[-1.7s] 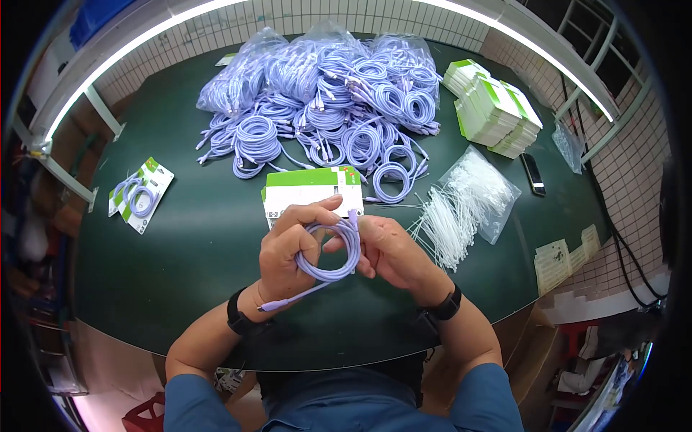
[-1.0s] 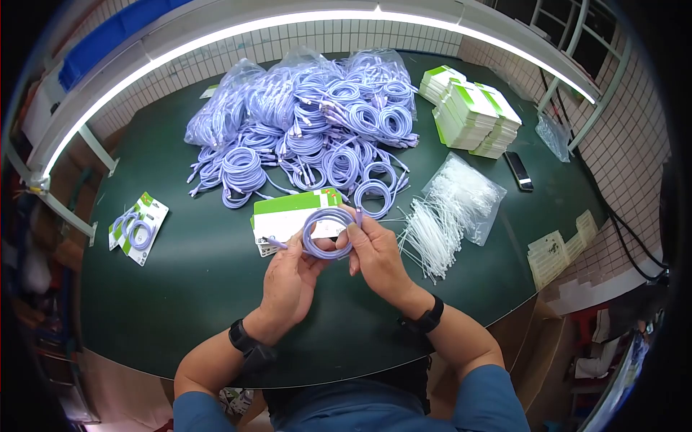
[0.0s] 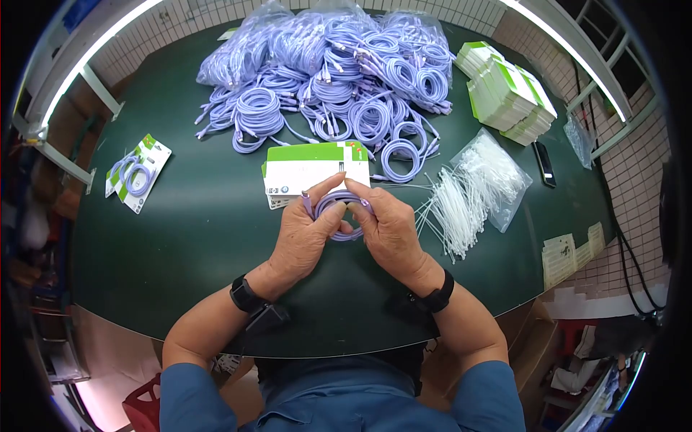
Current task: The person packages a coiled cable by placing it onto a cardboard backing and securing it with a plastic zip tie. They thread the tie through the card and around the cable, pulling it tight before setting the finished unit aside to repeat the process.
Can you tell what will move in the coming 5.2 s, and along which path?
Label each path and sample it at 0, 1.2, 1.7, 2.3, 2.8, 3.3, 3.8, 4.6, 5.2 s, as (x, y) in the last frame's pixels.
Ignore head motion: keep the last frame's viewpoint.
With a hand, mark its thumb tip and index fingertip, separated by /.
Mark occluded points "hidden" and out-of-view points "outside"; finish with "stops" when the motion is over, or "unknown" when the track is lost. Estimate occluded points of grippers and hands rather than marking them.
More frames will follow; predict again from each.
coiled lavender cable: (341, 215) (345, 221) (337, 215) (338, 229) (336, 242) (331, 224) (350, 186) (343, 194) (344, 199)
left hand: (338, 201)/(340, 175) (341, 212)/(348, 190) (331, 194)/(333, 182) (339, 200)/(349, 209) (336, 208)/(360, 212) (339, 219)/(344, 186) (374, 247)/(376, 184) (345, 233)/(348, 223) (342, 238)/(358, 230)
right hand: (354, 206)/(349, 181) (358, 196)/(343, 190) (349, 205)/(340, 204) (346, 213)/(347, 234) (341, 238)/(338, 253) (340, 229)/(348, 238) (365, 192)/(352, 212) (364, 206)/(360, 186) (361, 222)/(342, 200)

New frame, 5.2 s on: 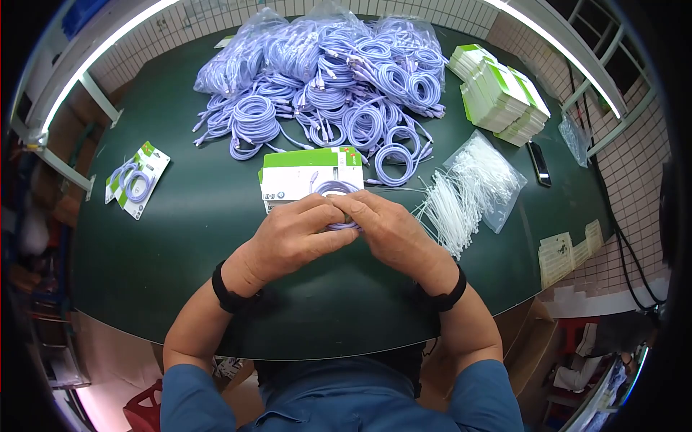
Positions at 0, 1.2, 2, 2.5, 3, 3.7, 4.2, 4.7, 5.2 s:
coiled lavender cable: (337, 203) (370, 181) (392, 158) (341, 192) (331, 204) (332, 213) (328, 213) (336, 211) (333, 209)
green and white backing card: (311, 174) (316, 174) (319, 173) (329, 227) (308, 236) (331, 220) (332, 225) (334, 225) (325, 215)
left hand: (336, 241)/(351, 232) (323, 201)/(323, 161) (307, 182)/(308, 175) (322, 227)/(321, 218) (304, 240)/(324, 243) (315, 243)/(330, 223) (328, 215)/(335, 208) (308, 202)/(329, 214) (311, 208)/(336, 216)
right hand: (355, 225)/(336, 204) (375, 215)/(375, 204) (390, 191)/(395, 176) (340, 222)/(343, 210) (336, 238)/(336, 229) (341, 247)/(340, 235) (335, 248)/(330, 233) (336, 243)/(335, 229) (335, 240)/(336, 225)

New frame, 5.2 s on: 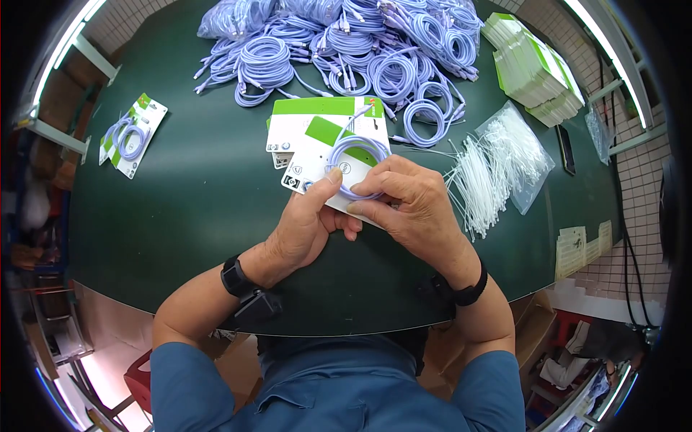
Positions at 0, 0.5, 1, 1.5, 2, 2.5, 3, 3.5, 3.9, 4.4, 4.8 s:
coiled lavender cable: (358, 167) (346, 175) (348, 173) (349, 171) (343, 168) (332, 158) (329, 158) (336, 174) (332, 171) (326, 184) (341, 214)
green and white backing card: (347, 174) (339, 181) (341, 182) (340, 174) (335, 169) (335, 163) (335, 161) (344, 166) (341, 165) (332, 174) (335, 196)
white plastic zip tie: hidden hidden hidden hidden hidden hidden hidden hidden hidden (425, 168) (456, 131)
left hand: (332, 165)/(359, 176) (336, 171)/(343, 164) (332, 163)/(345, 172) (343, 174)/(345, 172) (330, 169)/(329, 152) (323, 158)/(322, 146) (318, 156)/(316, 148) (327, 171)/(321, 157) (320, 170)/(314, 153) (317, 182)/(310, 167) (336, 217)/(334, 189)
right hand: (358, 205)/(360, 188) (345, 217)/(345, 195) (351, 214)/(344, 195) (345, 212)/(344, 198) (353, 207)/(358, 192) (437, 156)/(444, 154) (434, 157)/(439, 154) (441, 159)/(439, 156) (441, 171)/(442, 164) (435, 170)/(441, 167) (453, 137)/(457, 134)

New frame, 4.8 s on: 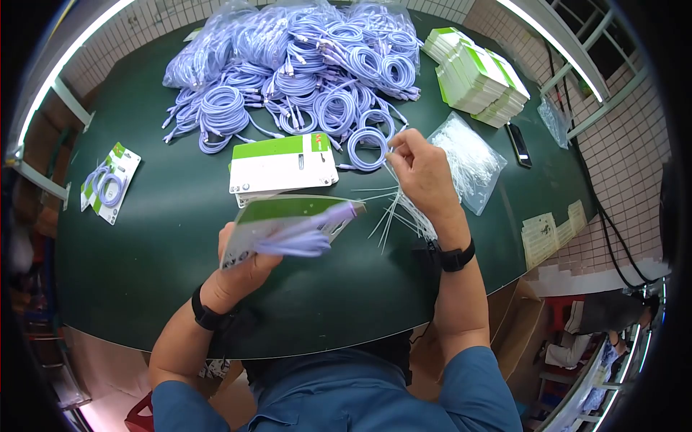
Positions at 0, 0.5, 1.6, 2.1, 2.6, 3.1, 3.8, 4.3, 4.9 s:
coiled lavender cable: (294, 240) (337, 288) (382, 349) (384, 353) (386, 350) (322, 245) (303, 174) (302, 174) (308, 177)
green and white backing card: (288, 225) (320, 269) (333, 299) (331, 309) (333, 307) (305, 214) (305, 170) stops
white plastic zip tie: (393, 151) (403, 138) (357, 214) (339, 262) (334, 272) (301, 271) (303, 215) (302, 236) (318, 207)
left hand: (290, 243)/(286, 219) (310, 271)/(319, 247) (315, 295)/(343, 293) (318, 300)/(347, 297) (322, 295)/(347, 290) (319, 245)/(316, 228) (295, 179)/(292, 168) (295, 177)/(293, 167) (299, 184)/(296, 170)
right hand: (391, 158)/(394, 154) (411, 139)/(410, 131) (346, 223)/(345, 214) (326, 271)/(327, 262) (326, 280)/(321, 272) (367, 175)/(369, 150) (316, 220)/(310, 214) (309, 231)/(306, 228) (306, 212)/(310, 203)

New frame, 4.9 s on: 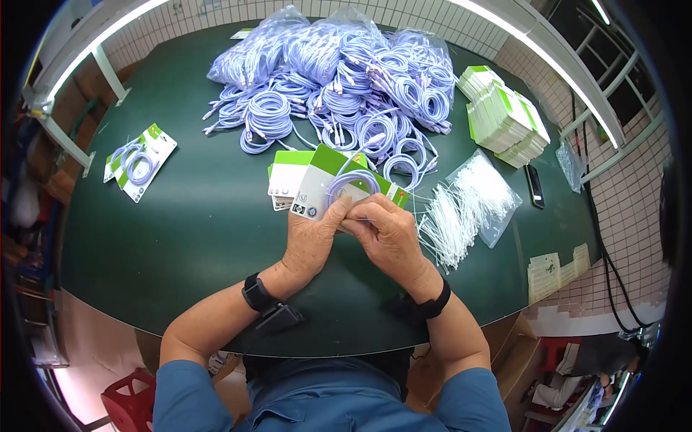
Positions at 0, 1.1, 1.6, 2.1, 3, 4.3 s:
coiled lavender cable: (353, 192) (354, 174) (355, 171) (349, 171) (349, 175) (358, 176)
green and white backing card: (348, 188) (354, 169) stops
white plastic zip tie: (358, 220) (361, 205) (347, 223) (340, 235) (339, 230) (358, 208)
left hand: (344, 197)/(341, 183) (345, 182)/(346, 178) (344, 171)/(343, 164) (338, 172)/(334, 159) (338, 175)/(337, 167) (347, 179)/(348, 170)
right hand: (346, 223)/(352, 216) (347, 208)/(352, 199) (342, 213)/(350, 208) (328, 228)/(341, 223) (330, 229)/(338, 221) (360, 215)/(350, 205)

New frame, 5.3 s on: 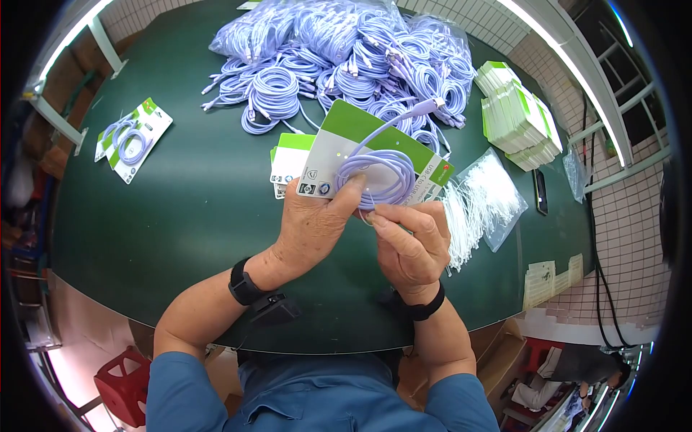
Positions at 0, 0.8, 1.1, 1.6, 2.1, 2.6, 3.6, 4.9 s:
coiled lavender cable: (375, 178) (376, 180) (376, 180) (376, 182) (377, 182) (378, 180) (376, 178) (388, 215)
green and white backing card: (373, 160) (374, 161) (374, 163) (375, 163) (375, 165) (375, 164) (376, 163) (397, 201)
left hand: (361, 182)/(365, 170) (362, 183)/(366, 171) (364, 184)/(366, 172) (366, 185)/(368, 175) (366, 187)/(368, 177) (365, 187)/(367, 178) (364, 188)/(370, 178) (379, 208)/(384, 187)
right hand: (375, 216)/(374, 221) (373, 212)/(379, 215) (377, 210)/(386, 214) (380, 206)/(389, 207) (377, 207)/(388, 211) (379, 204)/(384, 208) (372, 203)/(376, 192) (393, 213)/(373, 211)

